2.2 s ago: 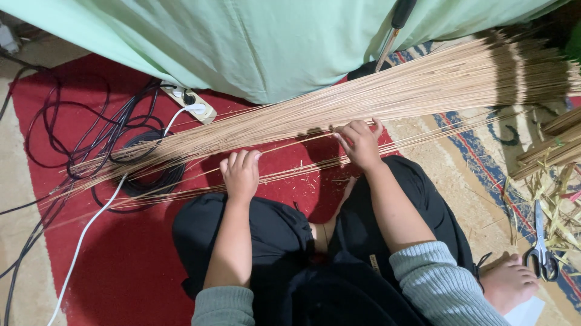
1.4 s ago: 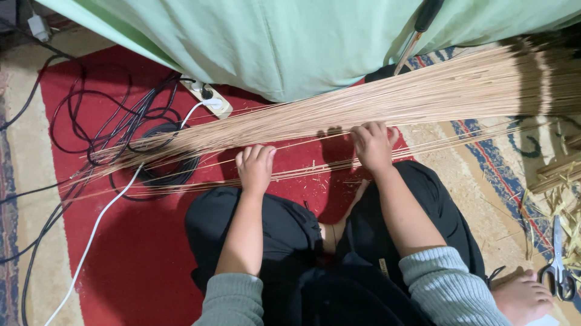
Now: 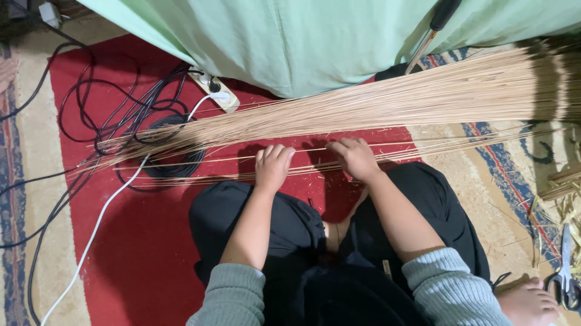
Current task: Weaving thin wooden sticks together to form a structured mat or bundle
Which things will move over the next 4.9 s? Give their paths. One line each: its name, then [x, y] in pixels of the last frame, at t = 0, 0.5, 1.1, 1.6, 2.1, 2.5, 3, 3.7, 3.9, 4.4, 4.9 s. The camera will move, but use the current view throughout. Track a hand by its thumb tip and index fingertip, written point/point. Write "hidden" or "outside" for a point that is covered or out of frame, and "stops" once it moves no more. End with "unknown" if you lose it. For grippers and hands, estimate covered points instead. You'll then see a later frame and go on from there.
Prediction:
thin wooden stick: [250, 157] [246, 156] [246, 156] [247, 143] [251, 140] [256, 173] [245, 170] hidden hidden hidden hidden
left hand: [293, 154]/[292, 153] [291, 153]/[288, 152] [291, 155]/[289, 154] [255, 146]/[252, 147] [196, 155]/[191, 158] [309, 171]/[310, 161] [284, 167]/[284, 163] [288, 148]/[288, 141] [289, 146]/[289, 140] [290, 147]/[288, 143] [296, 140]/[293, 139]
right hand: [337, 152]/[330, 148] [340, 147]/[338, 140] [339, 150]/[334, 147] [362, 138]/[358, 134] [359, 138]/[356, 135] [330, 163]/[322, 159] [356, 157]/[353, 155] [351, 140]/[347, 134] [350, 136]/[344, 133] [345, 142]/[346, 138] [333, 140]/[331, 137]

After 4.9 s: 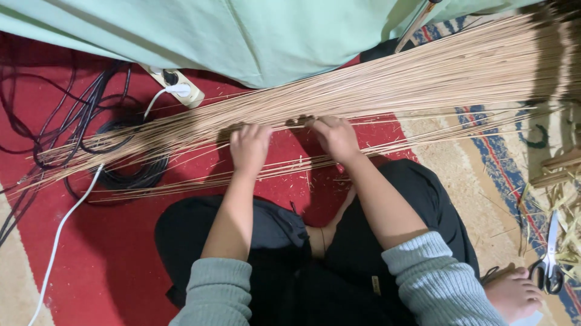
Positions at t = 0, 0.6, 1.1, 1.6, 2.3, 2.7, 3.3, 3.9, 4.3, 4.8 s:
thin wooden stick: [209, 149] [183, 161] [184, 175] [178, 180] [177, 178] [178, 180] [176, 178] [175, 183] [176, 184] [175, 177]
left hand: [272, 134]/[269, 134] [229, 149]/[224, 149] [252, 159]/[247, 160] [258, 158]/[248, 161] [262, 159]/[257, 156] [269, 162]/[266, 160] [270, 162]/[268, 156] [277, 166]/[276, 164] [276, 166]/[277, 167] [273, 164]/[272, 162]
right hand: [314, 132]/[311, 128] [343, 136]/[342, 134] [319, 150]/[316, 145] [323, 146]/[321, 143] [332, 140]/[331, 137] [318, 149]/[317, 146] [313, 156]/[310, 151] [304, 161]/[298, 156] [303, 164]/[298, 160] [306, 160]/[301, 155]

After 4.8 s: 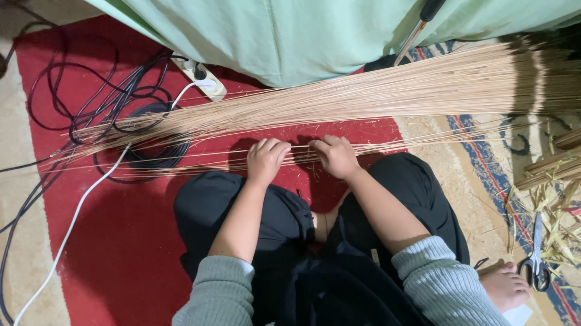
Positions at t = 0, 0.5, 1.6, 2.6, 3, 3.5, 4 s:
thin wooden stick: [202, 154] [199, 152] [205, 162] [205, 165] [210, 161] [211, 156] [218, 156]
left hand: [288, 149]/[287, 147] [296, 154]/[292, 157] [292, 156]/[298, 151] [295, 156]/[297, 154] [294, 154]/[292, 153] [291, 152]/[292, 149] [291, 150]/[292, 144]

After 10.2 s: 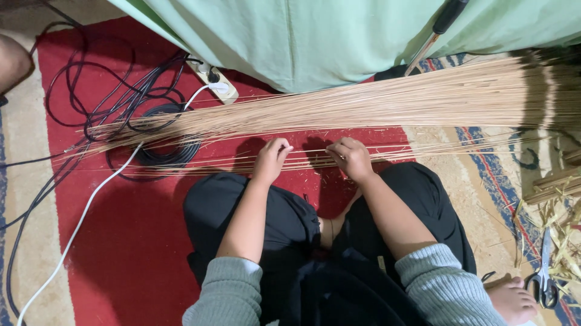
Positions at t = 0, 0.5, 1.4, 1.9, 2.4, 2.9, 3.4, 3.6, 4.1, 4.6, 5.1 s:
left hand: [291, 149]/[288, 146] [295, 155]/[296, 150] [298, 157]/[298, 153] [296, 158]/[296, 154] [296, 157]/[293, 149] [295, 156]/[292, 153] [305, 159]/[301, 158] [292, 149]/[290, 147] [293, 148]/[292, 145] [296, 151]/[295, 146] [306, 158]/[307, 154]
right hand: [327, 151]/[328, 149] [325, 151]/[326, 150] [323, 153]/[324, 152] [323, 153]/[324, 153] [324, 153]/[324, 151] [324, 152]/[325, 152] [315, 158]/[312, 157] [344, 142]/[344, 139] [333, 145]/[332, 143] [333, 147]/[332, 145] [318, 156]/[318, 153]

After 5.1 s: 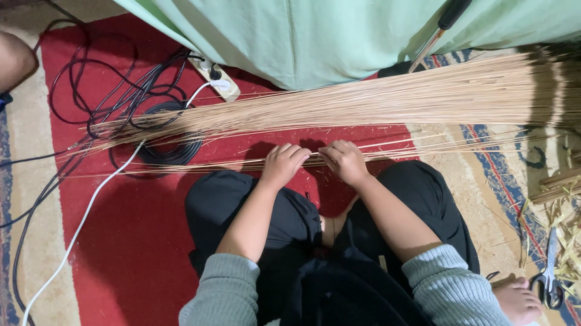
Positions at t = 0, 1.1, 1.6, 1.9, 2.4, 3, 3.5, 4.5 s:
thin wooden stick: [234, 161] [234, 161] [233, 161] [233, 154] stops
left hand: [308, 157]/[309, 153] [308, 158]/[309, 148] [306, 155]/[304, 152] [296, 149]/[297, 145] [296, 150]/[296, 147] [307, 155]/[300, 155] [306, 155]/[298, 160] [299, 152]/[297, 150]
right hand: [320, 154]/[321, 152] [320, 155]/[320, 154] [325, 153]/[326, 151] [335, 146]/[334, 143] [333, 148]/[334, 146] [320, 156]/[318, 154] [318, 159]/[316, 158] [338, 147]/[340, 145]

